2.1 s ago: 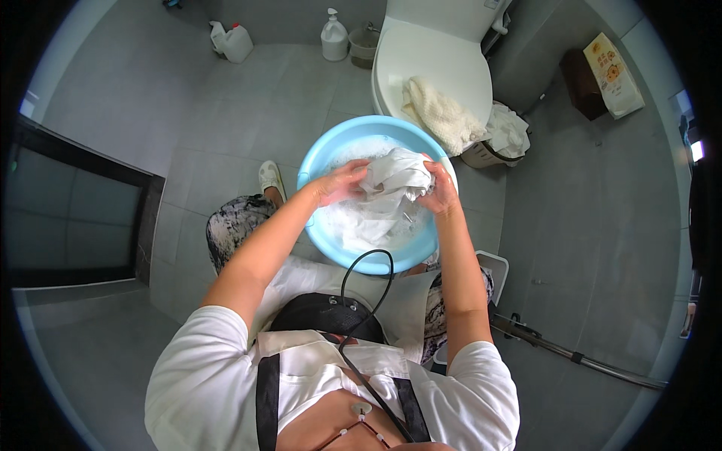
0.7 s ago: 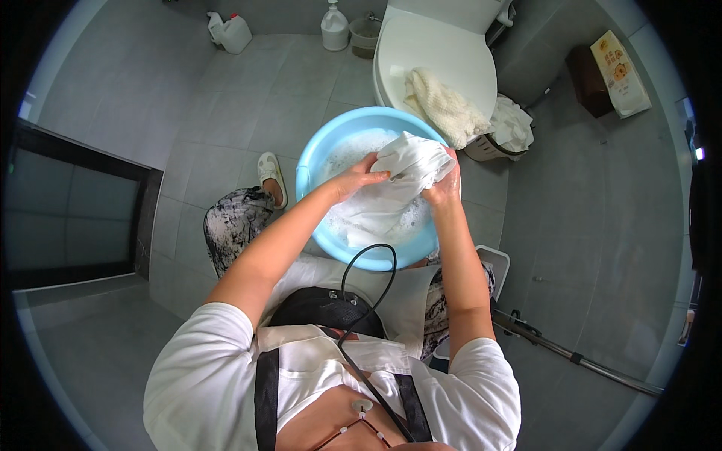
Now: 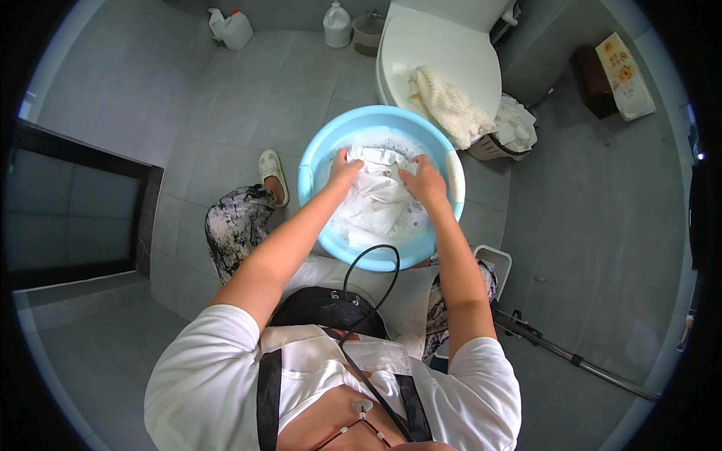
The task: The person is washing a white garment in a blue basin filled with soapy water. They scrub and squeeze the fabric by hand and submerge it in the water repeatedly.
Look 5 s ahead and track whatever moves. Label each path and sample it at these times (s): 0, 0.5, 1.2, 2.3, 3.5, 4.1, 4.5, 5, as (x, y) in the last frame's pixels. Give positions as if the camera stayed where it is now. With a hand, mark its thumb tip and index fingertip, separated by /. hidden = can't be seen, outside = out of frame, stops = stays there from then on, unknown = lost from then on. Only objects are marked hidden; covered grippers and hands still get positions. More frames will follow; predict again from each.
white garment: (376, 189) (378, 190) (383, 181) (377, 203) (386, 189) (378, 193) (373, 207) (372, 189)
left hand: (361, 159)/(355, 150) (364, 154)/(373, 150) (382, 152)/(393, 155) (362, 175)/(356, 171) (384, 153)/(394, 161) (370, 170)/(355, 156) (358, 181)/(363, 168) (360, 166)/(357, 157)
right hand: (401, 174)/(419, 164) (409, 164)/(412, 157) (386, 163)/(395, 158) (403, 190)/(400, 179) (388, 166)/(397, 162) (404, 174)/(410, 165) (402, 179)/(403, 171) (402, 171)/(409, 165)

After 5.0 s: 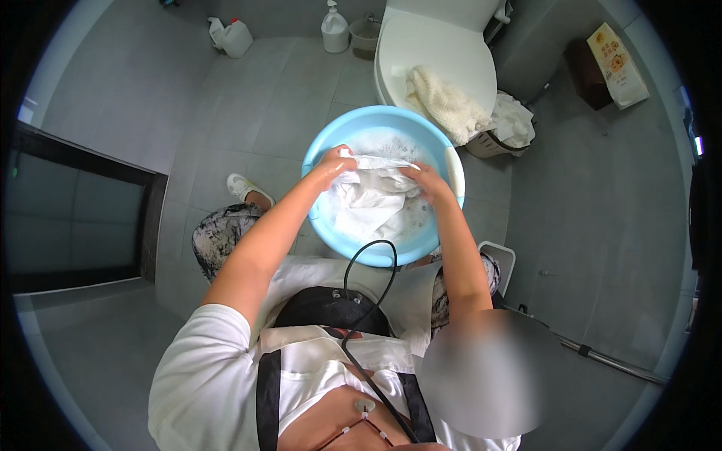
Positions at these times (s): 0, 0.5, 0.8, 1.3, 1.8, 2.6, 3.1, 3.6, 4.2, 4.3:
white garment: (372, 189) (377, 195) (378, 177) (379, 180) (378, 186) (378, 182) (384, 174) (388, 189) (379, 202) (380, 201)
left hand: (359, 167)/(356, 158) (361, 168)/(361, 158) (365, 136)/(384, 140) (379, 152)/(393, 153) (356, 149)/(356, 149) (365, 167)/(363, 152) (379, 143)/(393, 147) (380, 155)/(384, 162) (362, 186)/(363, 182) (362, 183)/(363, 177)
right hand: (401, 170)/(408, 165) (393, 170)/(394, 166) (373, 171)/(388, 150) (376, 166)/(381, 166) (411, 165)/(420, 153) (402, 167)/(396, 151) (376, 176)/(387, 164) (408, 152)/(413, 157) (400, 187)/(400, 177) (401, 182)/(400, 172)

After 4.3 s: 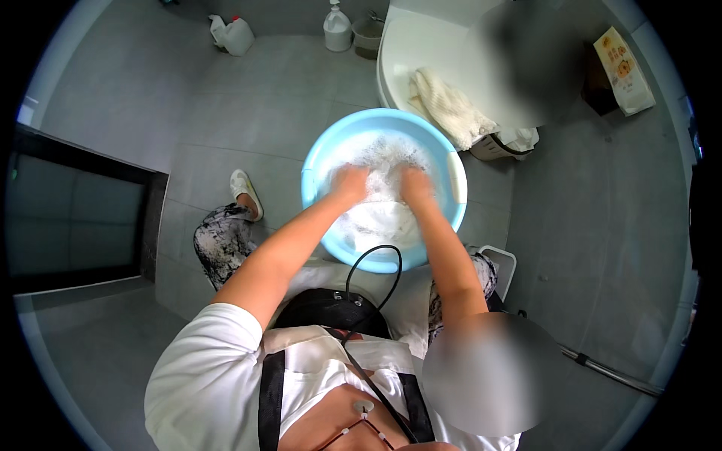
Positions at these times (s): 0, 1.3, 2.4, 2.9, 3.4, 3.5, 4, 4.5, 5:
white garment: (381, 203) (383, 188) (384, 188) (384, 194) (388, 185) (390, 176) (361, 147) (384, 129) (379, 186)
left hand: (364, 184)/(365, 179) (367, 179)/(366, 160) (368, 150)/(374, 144) (381, 158)/(381, 157) (365, 146)/(369, 142) (365, 133)/(368, 129) outside (343, 9)/outside (364, 145)/(364, 137)
right hand: (403, 184)/(402, 173) (408, 188)/(406, 162) (403, 162)/(407, 154) (402, 161)/(403, 161) (425, 146)/(430, 144) (436, 135)/(437, 133) outside (523, 2)/outside (415, 167)/(423, 153)

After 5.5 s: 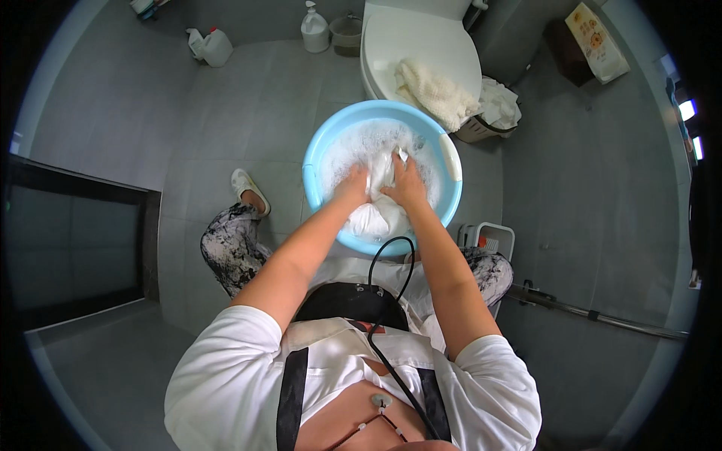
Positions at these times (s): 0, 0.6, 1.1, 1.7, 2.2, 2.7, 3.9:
white garment: (378, 195) (385, 181) (374, 176) (387, 174) (384, 181) (381, 193) (381, 169)
left hand: (368, 199)/(365, 169) (364, 167)/(360, 155) (370, 132)/(380, 136) (390, 146)/(397, 152) (370, 169)/(367, 155) (360, 189)/(369, 173) (375, 138)/(386, 142)
right hand: (385, 189)/(396, 155) (418, 165)/(421, 156) (368, 169)/(380, 150) (387, 145)/(395, 147) (405, 185)/(411, 169) (395, 190)/(394, 175) (378, 155)/(388, 148)

